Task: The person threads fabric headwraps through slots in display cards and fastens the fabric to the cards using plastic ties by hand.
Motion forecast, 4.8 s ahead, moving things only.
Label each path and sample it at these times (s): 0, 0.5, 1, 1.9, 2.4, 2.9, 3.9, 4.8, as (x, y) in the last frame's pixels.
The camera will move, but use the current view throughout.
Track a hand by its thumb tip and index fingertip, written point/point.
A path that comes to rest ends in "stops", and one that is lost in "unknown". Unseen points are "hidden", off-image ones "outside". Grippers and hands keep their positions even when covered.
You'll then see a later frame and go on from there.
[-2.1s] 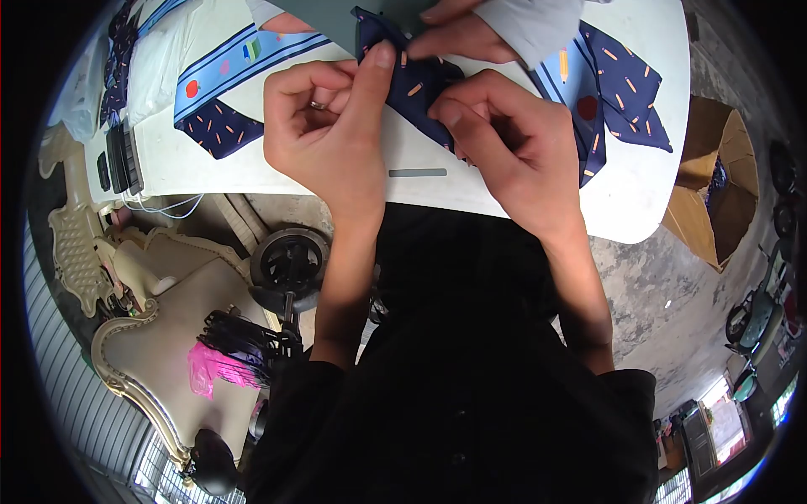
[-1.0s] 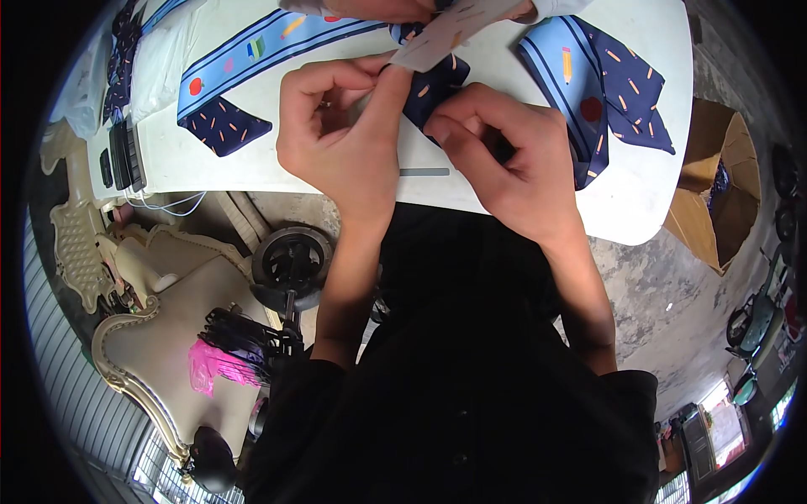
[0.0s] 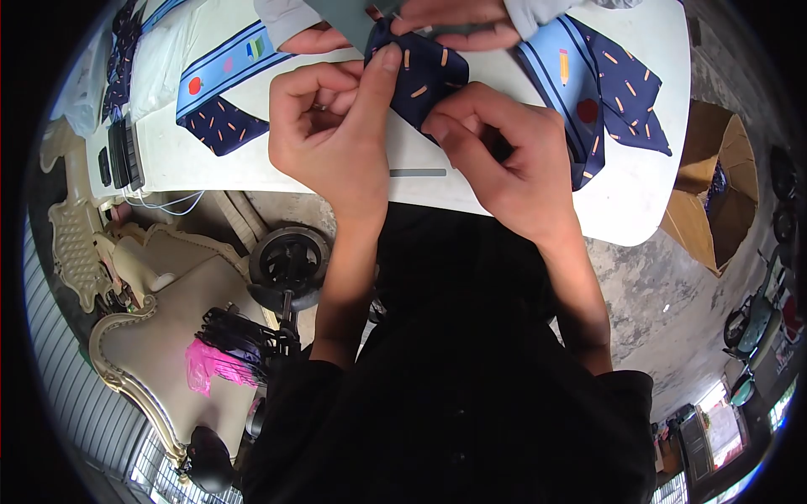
left hand: (388, 54)/(343, 70) (388, 54)/(348, 73) (367, 65)/(337, 65) (380, 54)/(345, 77) (377, 54)/(340, 69) (381, 51)/(343, 67) (377, 53)/(340, 82) (374, 50)/(335, 82)

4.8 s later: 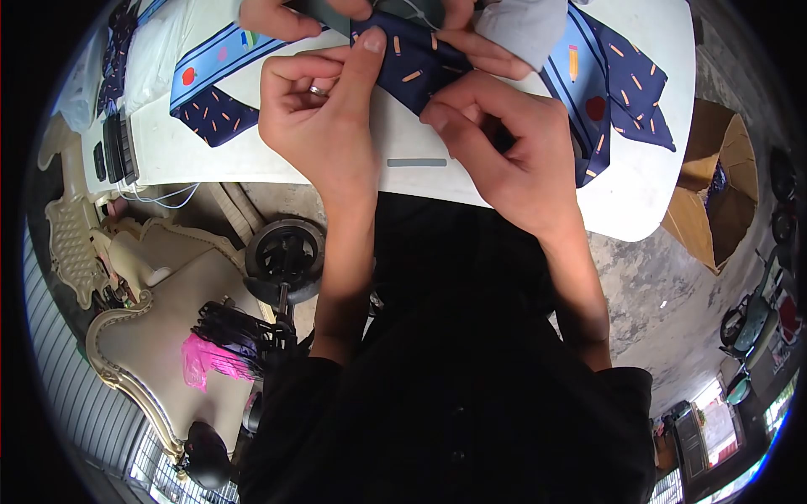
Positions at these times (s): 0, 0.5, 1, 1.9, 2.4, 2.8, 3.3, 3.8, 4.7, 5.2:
blue and navy pencil-print headwrap: (417, 68) (419, 66) (416, 67) (419, 70) (416, 69) (416, 68) (416, 67) (418, 67) (418, 63) outside
left hand: (374, 35)/(332, 68) (373, 36)/(334, 68) (374, 35)/(334, 67) (372, 36)/(335, 32) (369, 37)/(334, 74) (369, 38)/(336, 73) (366, 39)/(333, 71) (368, 41)/(335, 72) (368, 39)/(337, 72) (386, 66)/(347, 78)

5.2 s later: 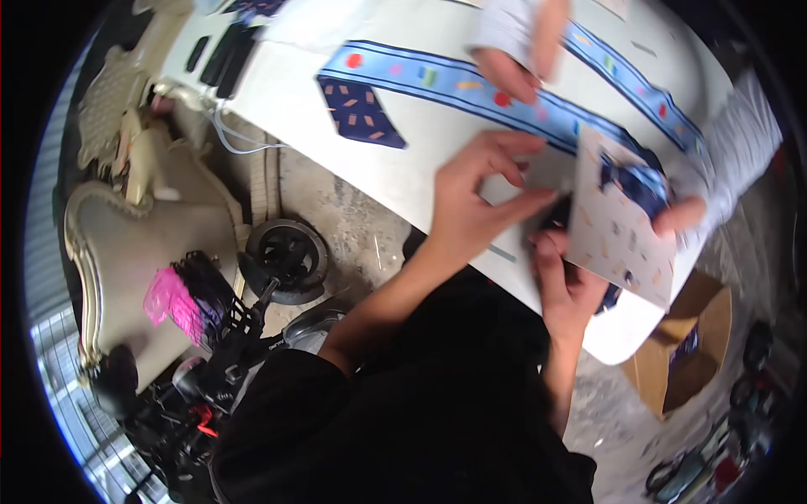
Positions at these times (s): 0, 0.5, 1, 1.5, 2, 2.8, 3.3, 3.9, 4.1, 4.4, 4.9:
thin clear plastic tie: hidden hidden hidden hidden (323, 19) (600, 211) (618, 216) stops
left hand: (535, 187)/(514, 180) (348, 45)/(347, 34) (367, 13)/(363, 12) (362, 2)/(357, 3) (320, 0)/(319, 4) (591, 227)/(589, 215) (596, 220)/(590, 211) stops
right hand: (547, 240)/(542, 238) (530, 276)/(528, 273) (525, 261)/(525, 261) (533, 263)/(530, 264) (540, 264)/(531, 264) (614, 208)/(603, 203) (640, 213)/(622, 204) (632, 213)/(613, 208) (631, 211)/(611, 205) (630, 210)/(608, 203) (629, 207)/(611, 195)

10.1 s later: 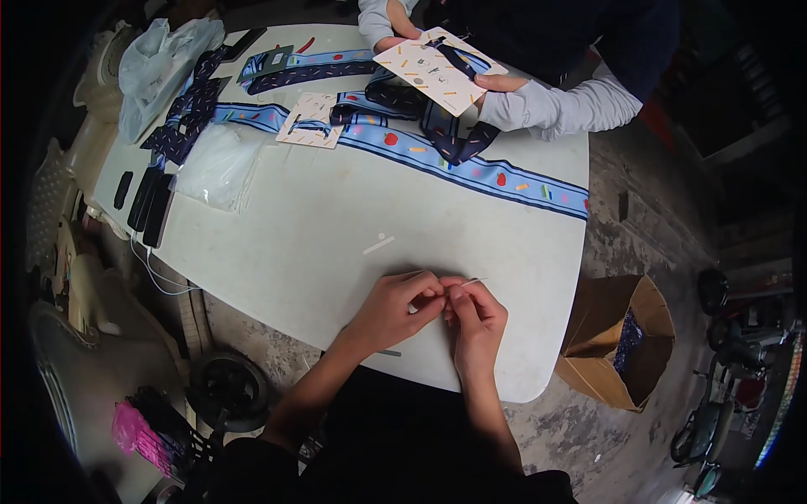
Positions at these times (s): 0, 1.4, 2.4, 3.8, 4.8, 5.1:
blue and navy pencil-print headwrap: (431, 122) (431, 122) (431, 122) (431, 122) (431, 122) (408, 205)
patterned display card with green back: (441, 71) (441, 71) (441, 71) (441, 71) (441, 71) (381, 152)
thin clear plastic tie: (462, 285) (461, 284) (461, 286) (462, 291) (452, 256) (445, 169)
left hand: (442, 300)/(436, 296) (443, 301)/(439, 295) (443, 302)/(438, 295) (440, 313)/(434, 308) (366, 224)/(364, 216) (349, 154)/(332, 153)
right hand: (455, 289)/(444, 286) (455, 288)/(445, 285) (455, 289)/(447, 291) (455, 293)/(446, 289) (452, 239)/(444, 230) (447, 167)/(434, 175)

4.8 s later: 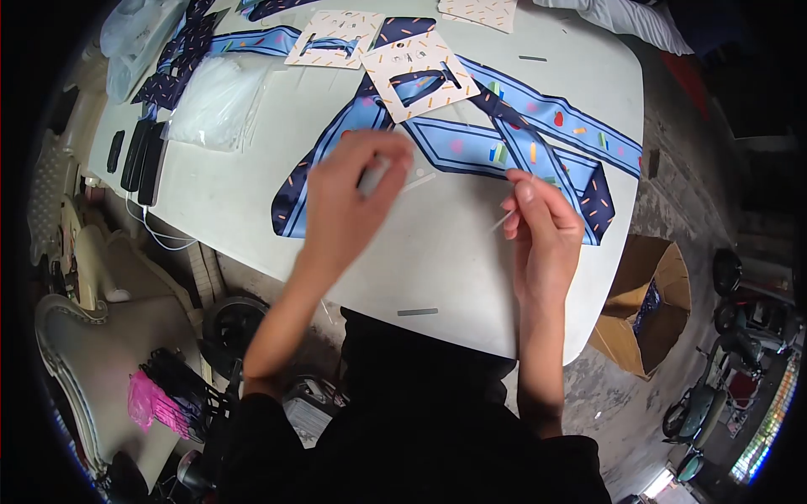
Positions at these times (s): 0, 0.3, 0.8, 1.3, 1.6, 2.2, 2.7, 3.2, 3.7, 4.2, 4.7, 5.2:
blue and navy pencil-print headwrap: (460, 136) (450, 138) (506, 127) (413, 161) (462, 160) (512, 222) (496, 203) (434, 148) stops
patterned display card with green back: (419, 76) (418, 74) (449, 80) (460, 80) (490, 74) (527, 124) (516, 158) (555, 111) stops
thin clear plastic tie: (514, 208) (511, 100) hidden hidden hidden (624, 242) (680, 319) (612, 297) (576, 244) (546, 205) (494, 213) (490, 213)
left hand: (406, 161)/(405, 150) (378, 74)/(356, 74) (403, 110)/(400, 93) (431, 142)/(442, 124) (469, 185)/(479, 139) (505, 262)/(491, 211) (523, 212)/(568, 177) (442, 245)/(446, 237) (427, 235)/(431, 227) (425, 223)/(428, 215) stops
right hand: (517, 187)/(505, 174) (514, 98)/(495, 105) (426, 158)/(450, 112) (454, 151)/(469, 121) (527, 163)/(526, 137) (587, 250)/(581, 222) (680, 316)/(666, 339) (620, 295)/(592, 314) unknown

